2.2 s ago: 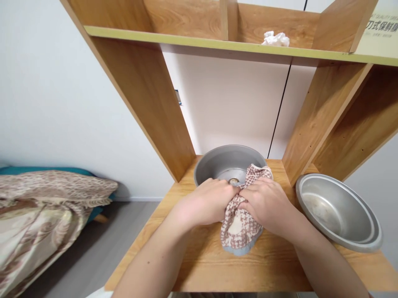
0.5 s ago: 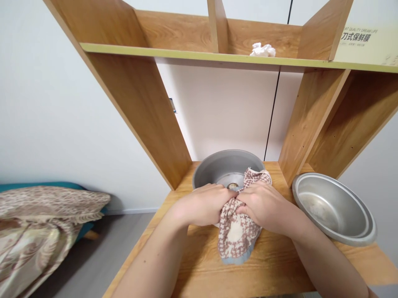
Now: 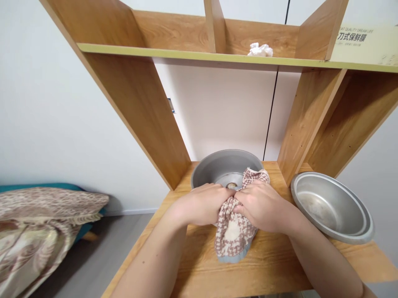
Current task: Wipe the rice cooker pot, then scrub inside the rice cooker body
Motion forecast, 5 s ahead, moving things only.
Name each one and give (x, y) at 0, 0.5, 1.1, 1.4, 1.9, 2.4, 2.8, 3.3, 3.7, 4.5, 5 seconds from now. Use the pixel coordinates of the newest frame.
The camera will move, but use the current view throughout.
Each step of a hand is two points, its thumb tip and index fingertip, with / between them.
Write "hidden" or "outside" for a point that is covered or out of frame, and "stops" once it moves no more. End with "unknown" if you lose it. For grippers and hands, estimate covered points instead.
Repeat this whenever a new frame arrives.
brown and white patterned cloth: (239, 216) (239, 216) (240, 217) (242, 216) (247, 215) (248, 214) (247, 215) (243, 216) (244, 215) (242, 216) (240, 216)
right hand: (234, 207)/(242, 208) (233, 208)/(240, 207) (231, 208)/(242, 210) (235, 208)/(243, 209) (241, 204)/(248, 210) (244, 203)/(250, 208) (242, 205)/(248, 207) (237, 204)/(244, 210) (240, 205)/(247, 209) (239, 207)/(246, 209) (237, 207)/(244, 209)

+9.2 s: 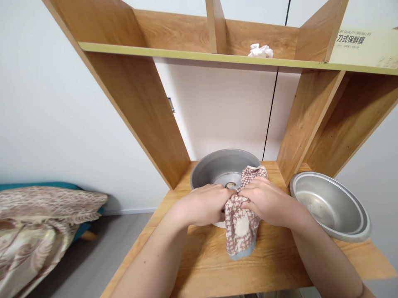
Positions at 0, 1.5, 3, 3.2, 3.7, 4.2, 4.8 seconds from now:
brown and white patterned cloth: (244, 214) (239, 216) (243, 213) (243, 213) (240, 215) stops
right hand: (239, 204)/(246, 209) (235, 206)/(242, 208) (240, 204)/(247, 207) (239, 205)/(246, 206) (235, 207)/(242, 207) stops

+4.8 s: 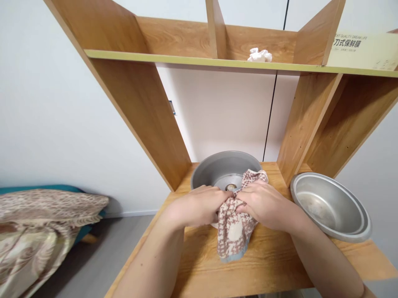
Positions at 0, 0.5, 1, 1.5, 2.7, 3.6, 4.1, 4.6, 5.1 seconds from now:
left hand: (219, 215)/(226, 210) (223, 215)/(227, 211) (223, 215)/(226, 211) (222, 215)/(228, 210) (231, 229)/(233, 210) (232, 225)/(226, 218) (231, 232)/(229, 216) (227, 246)/(236, 208) (236, 224)/(223, 221)

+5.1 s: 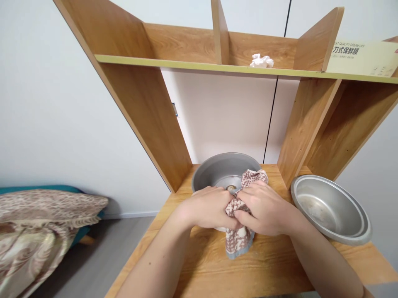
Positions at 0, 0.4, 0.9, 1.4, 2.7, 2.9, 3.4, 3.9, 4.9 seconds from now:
left hand: (237, 226)/(224, 223) (241, 232)/(223, 224) (242, 234)/(225, 222) (240, 236)/(225, 224) (242, 233)/(217, 220) (242, 233)/(216, 221) (240, 234)/(219, 223) (236, 238)/(222, 224) (237, 239)/(225, 218)
right hand: (235, 213)/(245, 211) (225, 216)/(241, 208) (232, 216)/(239, 204) (219, 217)/(237, 204) (217, 210)/(235, 206) (217, 209)/(235, 207) (214, 218)/(235, 206) (218, 216)/(234, 207) (230, 211)/(241, 211)

